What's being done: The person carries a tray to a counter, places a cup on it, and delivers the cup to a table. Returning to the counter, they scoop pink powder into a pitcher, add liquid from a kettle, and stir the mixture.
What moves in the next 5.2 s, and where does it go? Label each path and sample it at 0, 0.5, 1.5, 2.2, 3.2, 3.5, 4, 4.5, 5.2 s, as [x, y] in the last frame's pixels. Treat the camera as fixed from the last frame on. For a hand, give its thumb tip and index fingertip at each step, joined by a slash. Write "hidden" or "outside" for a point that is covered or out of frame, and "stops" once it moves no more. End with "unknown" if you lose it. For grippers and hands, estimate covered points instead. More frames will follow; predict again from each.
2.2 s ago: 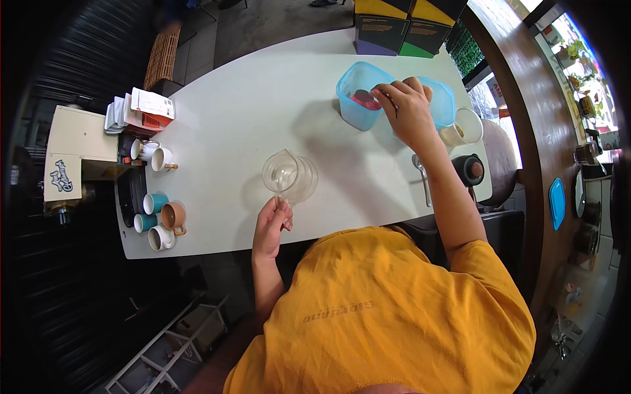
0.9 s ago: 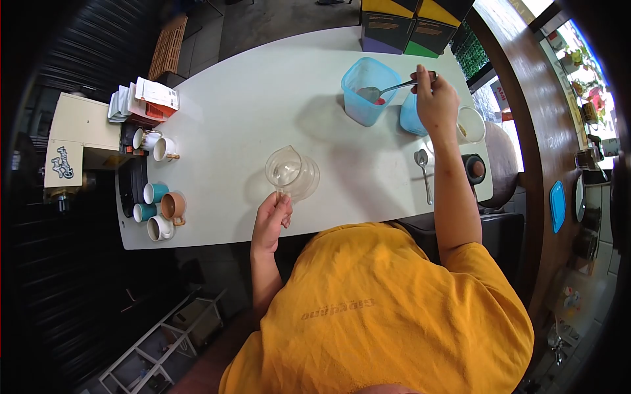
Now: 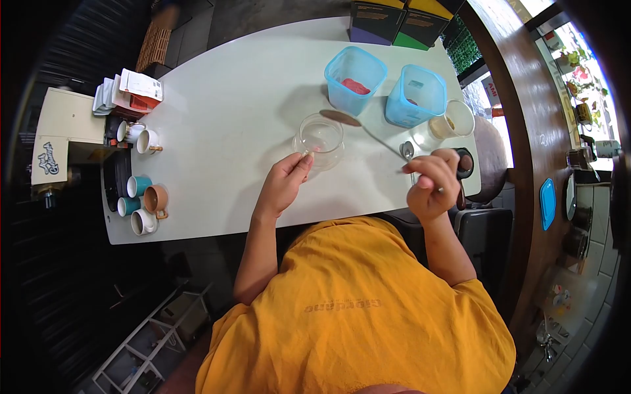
clear glass pitcher: [319, 140] [297, 150] [289, 157] [284, 164] [287, 162] [292, 161] [315, 156] [318, 167] [322, 174]
long metal spoon with dark handle: [380, 141] [388, 75] [377, 120] [363, 103] [374, 102] [395, 102] [370, 160] [479, 105] [432, 98]
blue plastic tub of pink powder: [354, 81] [354, 81] [352, 102] stops
left hand: [310, 153]/[308, 171] [291, 174]/[287, 192] [281, 178]/[285, 193] [275, 183]/[279, 198] [278, 182]/[280, 199] [283, 180]/[284, 195] [302, 173]/[302, 189] [305, 186]/[302, 200] [309, 193]/[306, 212]
right hand: [418, 170]/[412, 161] [404, 72]/[402, 69] [384, 114]/[388, 112] [359, 92]/[366, 96] [389, 90]/[391, 96] [426, 95]/[421, 97] [410, 183]/[407, 179] [522, 130]/[509, 121] [437, 81]/[435, 88]

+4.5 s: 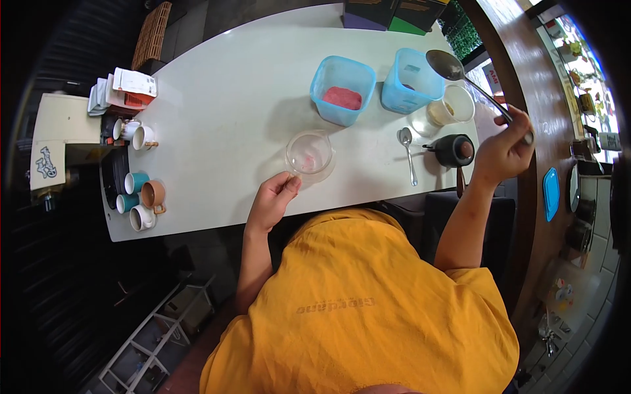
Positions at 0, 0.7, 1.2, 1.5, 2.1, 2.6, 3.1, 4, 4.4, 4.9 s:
clear glass pitcher: [311, 156] [315, 163] [314, 168] [318, 168] [347, 154] [335, 157] [313, 167] [310, 168] [313, 165] [341, 154]
long metal spoon with dark handle: [477, 89] [428, 82] [432, 81] [445, 81] [443, 137] [465, 88] [428, 77] [435, 77] [451, 79] [453, 113]
left hand: [298, 175]/[296, 190] [302, 182]/[299, 202] [302, 191]/[303, 205] [305, 190]/[306, 205] [332, 169]/[330, 183] [322, 178]/[317, 192] [301, 189]/[302, 205] [298, 190]/[300, 205] [301, 185]/[300, 201] [325, 168]/[324, 182]
right hand: [524, 115]/[510, 105] [433, 64]/[432, 72] [448, 59]/[443, 71] [478, 62]/[468, 73] [502, 149]/[479, 144] [515, 114]/[503, 109] [435, 60]/[435, 64] [450, 54]/[444, 66] [489, 64]/[475, 73] [514, 122]/[493, 121]

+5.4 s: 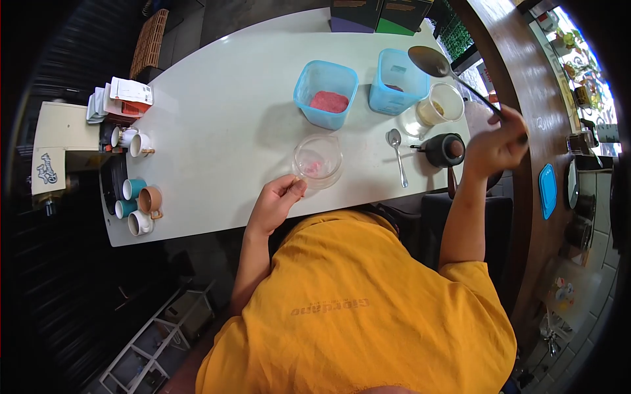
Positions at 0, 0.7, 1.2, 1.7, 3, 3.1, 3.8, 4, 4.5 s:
clear glass pitcher: [317, 161] [294, 172] [297, 173] [309, 171] [307, 164] [301, 165] [271, 168] [273, 166] [285, 155]
long metal spoon with dark handle: [469, 88] [408, 78] [418, 78] [445, 77] [434, 68] [386, 76] [336, 88] [345, 86] [373, 79]
left hand: [304, 180]/[302, 193] [283, 194]/[285, 207] [284, 194]/[287, 207] [294, 188]/[295, 201] [291, 192]/[294, 200] [285, 192]/[289, 201] [261, 194]/[266, 204] [263, 191]/[268, 202] [271, 176]/[276, 188]
right hand: [520, 118]/[501, 110] [415, 57]/[414, 66] [444, 57]/[438, 67] [487, 70]/[473, 74] [493, 91]/[471, 79] [428, 71]/[417, 72] [342, 69]/[349, 74] [358, 65]/[361, 74] [422, 63]/[409, 70]

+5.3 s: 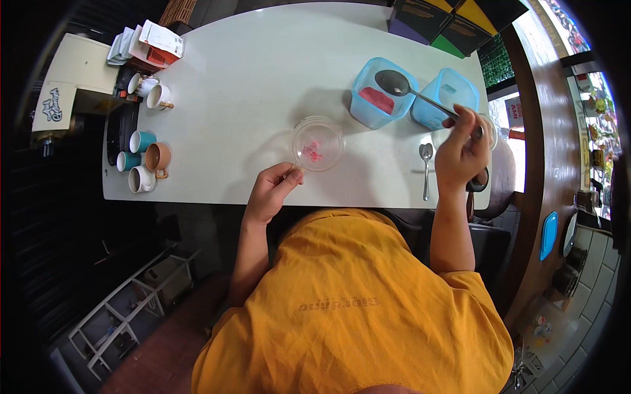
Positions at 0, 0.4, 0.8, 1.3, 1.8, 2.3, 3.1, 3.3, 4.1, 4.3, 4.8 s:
clear glass pitcher: [317, 144] [312, 152] [316, 148] [357, 155] [386, 166] [398, 168] stops
long metal spoon with dark handle: [426, 99] [402, 104] stops
black gooseneck kettle: [477, 179] [477, 179] [477, 179] [477, 179] [475, 178] [489, 187] [476, 178] [474, 177] [468, 174] [468, 171] [475, 171]
left hand: [299, 168]/[301, 179] [293, 177]/[295, 187] [295, 169]/[295, 179] [332, 167]/[329, 175] [366, 177]/[362, 184] [380, 178]/[376, 186] [383, 182]/[378, 187] stops
right hand: [463, 108]/[455, 105] [415, 88]/[417, 91] [406, 97]/[419, 99] [491, 195]/[501, 202] [473, 193]/[462, 199] [483, 210]/[471, 214] [468, 205]/[463, 203] [467, 204]/[463, 202] [464, 202]/[462, 200] [464, 199]/[462, 197] [469, 197]/[467, 196]

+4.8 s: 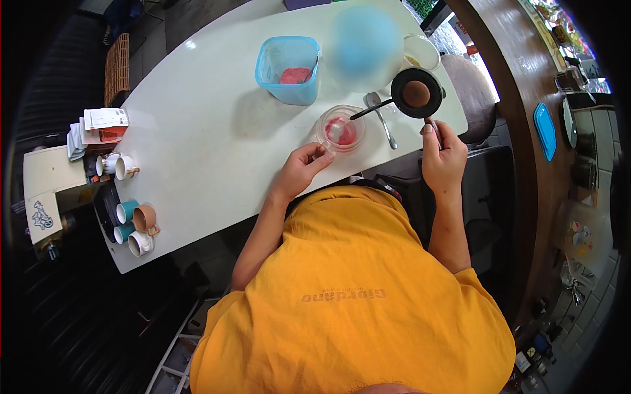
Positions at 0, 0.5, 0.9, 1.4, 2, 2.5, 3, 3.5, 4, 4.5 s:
left hand: [332, 154]/[331, 157] [332, 154]/[332, 157] [335, 160]/[336, 160] [319, 156]/[317, 159] [329, 159]/[330, 162] [325, 155]/[322, 160] [321, 159]/[320, 164] [329, 160]/[326, 162] [332, 162]/[326, 166] [324, 156]/[318, 159]

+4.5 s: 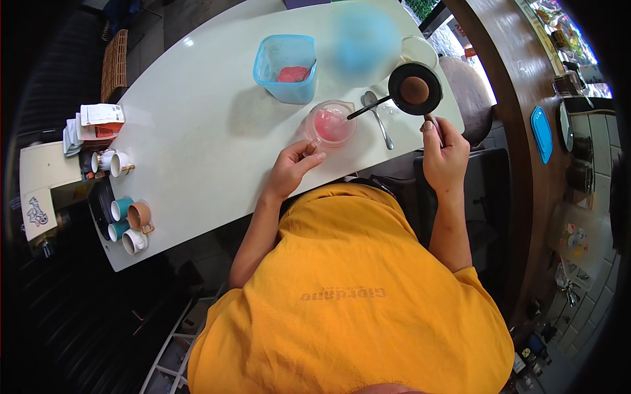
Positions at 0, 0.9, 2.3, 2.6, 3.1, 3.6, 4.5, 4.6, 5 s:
clear glass pitcher: [330, 124] [338, 129] [352, 144] [348, 141] [345, 131] stops
black gooseneck kettle: [414, 89] [423, 92] [429, 109] [436, 114] [440, 115] [441, 111] stops
small silver spoon: [379, 118] [379, 118] [379, 118] [379, 118] [379, 118] [379, 118] [381, 124] [386, 124] [434, 111]
left hand: [321, 155]/[315, 158] [323, 156]/[319, 157] [339, 171]/[332, 173] [338, 168]/[330, 173] [335, 160]/[330, 163] [338, 155]/[333, 161] [334, 154]/[328, 156] stops
right hand: [428, 122]/[426, 121] [435, 124]/[434, 124] [440, 140]/[435, 140] [447, 139]/[437, 145] [447, 131]/[438, 139] [446, 127]/[436, 132] [390, 141]/[398, 142] [395, 144]/[402, 145] [461, 140]/[458, 136]

